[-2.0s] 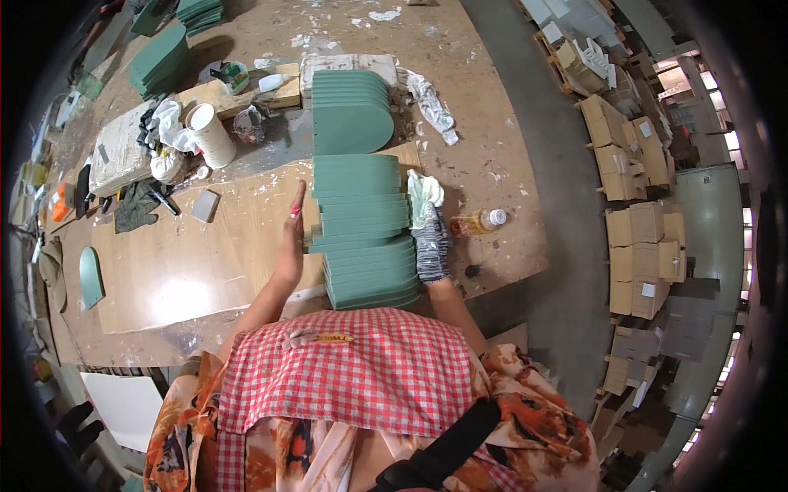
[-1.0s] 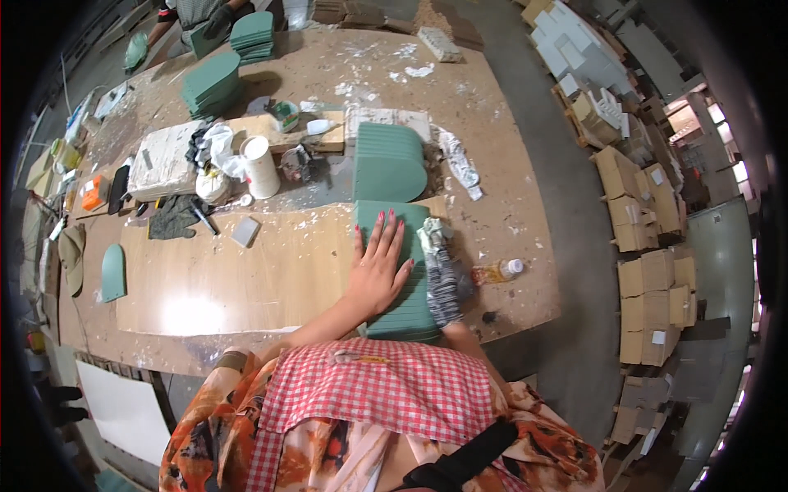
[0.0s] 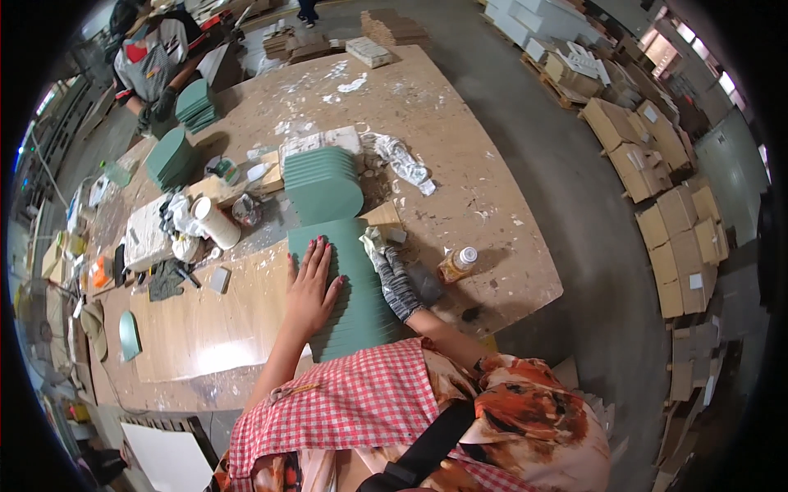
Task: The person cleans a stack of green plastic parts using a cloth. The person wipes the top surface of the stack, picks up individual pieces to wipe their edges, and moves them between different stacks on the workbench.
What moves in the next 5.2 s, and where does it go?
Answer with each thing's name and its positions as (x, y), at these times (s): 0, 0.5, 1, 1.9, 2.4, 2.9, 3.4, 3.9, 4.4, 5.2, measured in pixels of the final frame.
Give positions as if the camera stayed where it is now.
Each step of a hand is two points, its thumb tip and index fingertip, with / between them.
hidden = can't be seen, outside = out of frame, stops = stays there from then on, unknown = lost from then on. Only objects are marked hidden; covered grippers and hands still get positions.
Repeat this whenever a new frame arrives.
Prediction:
crumpled white wiping cloth: (373, 244) (461, 219) (464, 238) (461, 243) (521, 225) (532, 224) (538, 217) (549, 231) (481, 238) (377, 154)
small bottle of amber liquid: (457, 264) (457, 264) (445, 266) (447, 267) (474, 238) (498, 231) (484, 234) (506, 235) (466, 265) (471, 262)
left hand: (342, 279)/(330, 246) (338, 276)/(327, 243) (344, 277)/(330, 245) (262, 298)/(256, 273) (253, 312)/(247, 289) (252, 277)/(244, 252) (304, 208)/(283, 168) (314, 201)/(304, 168) (312, 210)/(304, 178) (320, 218)/(300, 185)
right hand: (380, 261)/(378, 249) (462, 246)/(468, 223) (463, 250)/(472, 228) (468, 254)/(471, 236) (520, 232)/(518, 217) (525, 231)/(520, 214) (535, 224)/(538, 209) (546, 235)/(546, 218) (484, 248)/(486, 235) (374, 167)/(375, 147)

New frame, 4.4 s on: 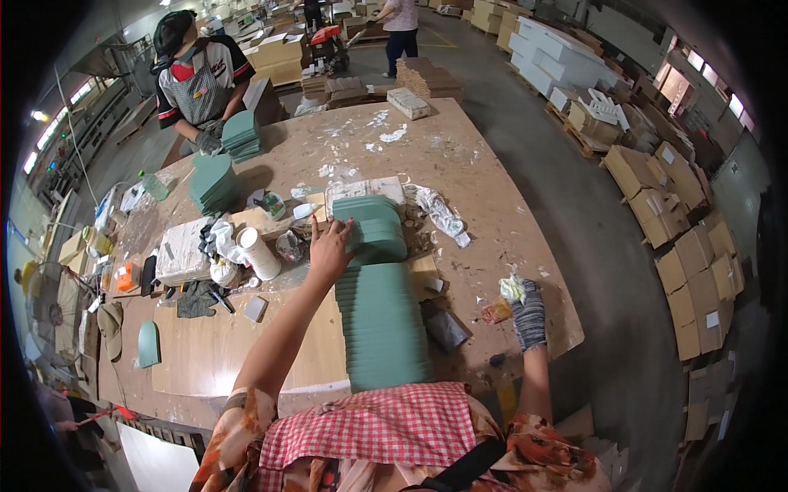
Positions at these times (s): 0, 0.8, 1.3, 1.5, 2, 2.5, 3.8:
crumpled white wiping cloth: (512, 288) (422, 205) (338, 231) (348, 228) (338, 225) (354, 224) (373, 218)
right hand: (515, 297)/(517, 285) (419, 217)/(421, 198) (337, 245)/(334, 224) (355, 240)/(350, 219) (329, 240)/(331, 219) (360, 242)/(356, 214) (382, 227)/(381, 221)

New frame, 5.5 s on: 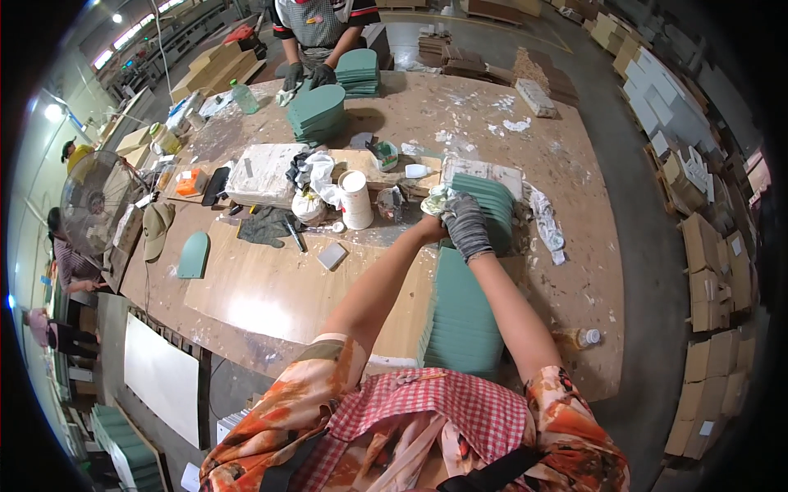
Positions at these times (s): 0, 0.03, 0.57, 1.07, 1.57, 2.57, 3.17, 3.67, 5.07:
crumpled white wiping cloth: (437, 200) (434, 200) (495, 208) (445, 201) (451, 199) (459, 195) (447, 196) (497, 203) (474, 207)
short stack of green arched plastic parts: (481, 212) (479, 211) (474, 212) (473, 206) (478, 208) (463, 209) (471, 211) stops
left hand: (455, 232)/(459, 209) (457, 231)/(460, 208) (457, 238)/(451, 199) (459, 208)/(468, 196) (459, 240)/(452, 197) (434, 204)/(446, 205) (435, 206)/(448, 210) (457, 238)/(447, 199) (446, 239)/(442, 205)
right hand: (445, 210)/(443, 205) (446, 209)/(444, 204) (499, 221)/(498, 214) (448, 203)/(450, 191) (458, 204)/(453, 189) (462, 210)/(462, 189) (446, 211)/(449, 190) (494, 205)/(505, 195) (466, 220)/(474, 198)

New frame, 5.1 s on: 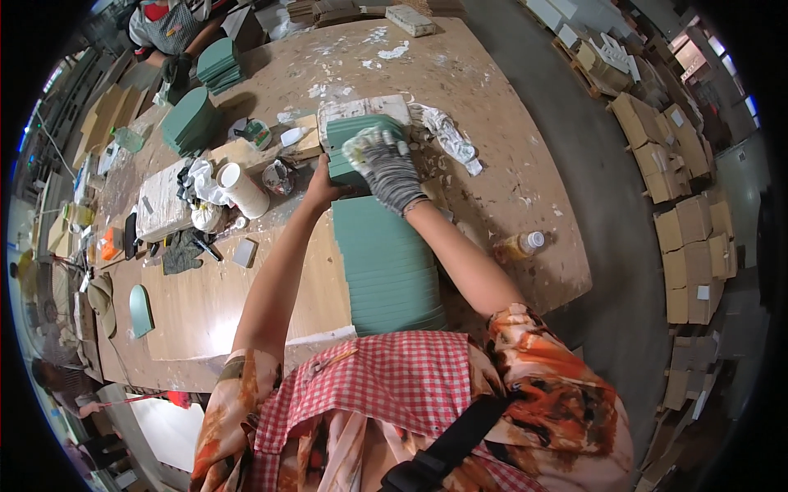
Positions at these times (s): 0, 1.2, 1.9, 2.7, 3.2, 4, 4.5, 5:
crumpled white wiping cloth: (366, 148) (394, 147) (400, 144) (368, 141) (412, 149) (365, 138) (364, 147) (414, 134)
left hand: (351, 190)/(335, 157) (360, 184)/(341, 149) (360, 180)/(323, 146) (359, 180)/(329, 150) (357, 184)/(330, 148) (344, 188)/(329, 156) (355, 188)/(344, 158) (340, 196)/(326, 165)
right hand: (361, 163)/(363, 139) (393, 156)/(396, 140) (399, 149)/(399, 139) (362, 151)/(371, 129) (407, 143)/(410, 145) (363, 158)/(362, 134) (365, 163)/(352, 143) (381, 136)/(389, 130)

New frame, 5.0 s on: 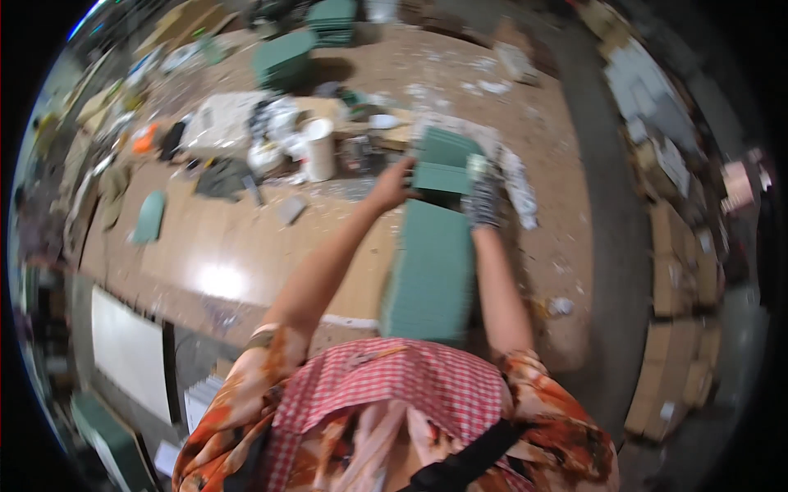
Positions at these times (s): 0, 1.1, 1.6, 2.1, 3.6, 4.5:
crumpled white wiping cloth: (479, 169) (457, 165) (494, 213) (565, 272) (549, 278) (549, 279)
small bottle of amber liquid: (550, 307) (550, 307) (550, 307) (550, 307) (522, 302) (523, 301)
short stack of green arched plastic parts: (446, 166) (429, 167) (435, 168) (440, 165) (434, 166) (432, 165)
left hand: (392, 198)/(390, 163) (392, 199)/(397, 167) (402, 194)/(414, 159) (409, 188)/(408, 158) (421, 197)/(415, 168) (422, 197)/(418, 168)
right hand: (451, 158)/(456, 155) (449, 166)/(448, 159) (502, 224)/(504, 205) (565, 284)/(575, 270) (544, 292)/(555, 281) (549, 291)/(559, 283)

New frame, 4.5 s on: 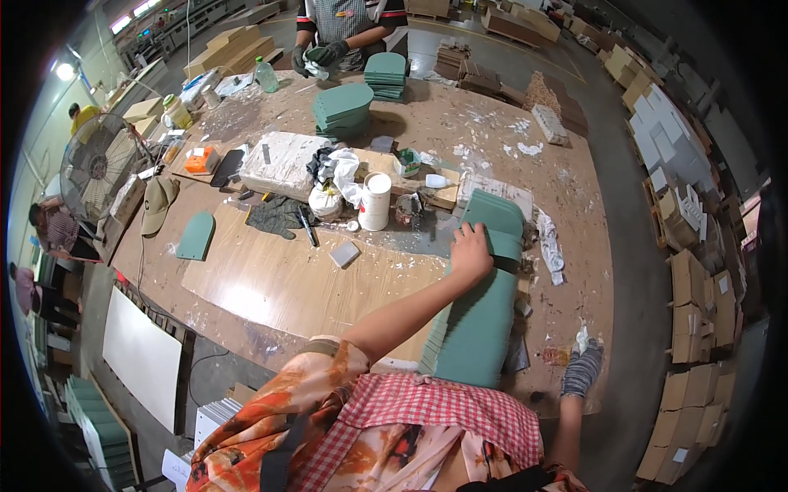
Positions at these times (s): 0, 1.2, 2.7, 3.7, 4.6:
crumpled white wiping cloth: (582, 338) (598, 364) (483, 230) (504, 234) (461, 223)
small bottle of amber liquid: (558, 357) (617, 357) (569, 357) stops
left hand: (481, 256)/(480, 229) (476, 254)/(478, 226) (476, 253)/(477, 225) (473, 261)/(476, 223) (449, 250)/(458, 222)
right hand: (581, 349)/(591, 342) (604, 369)/(606, 356) (480, 243)/(482, 224) (496, 243)/(501, 226) (459, 232)/(461, 215)

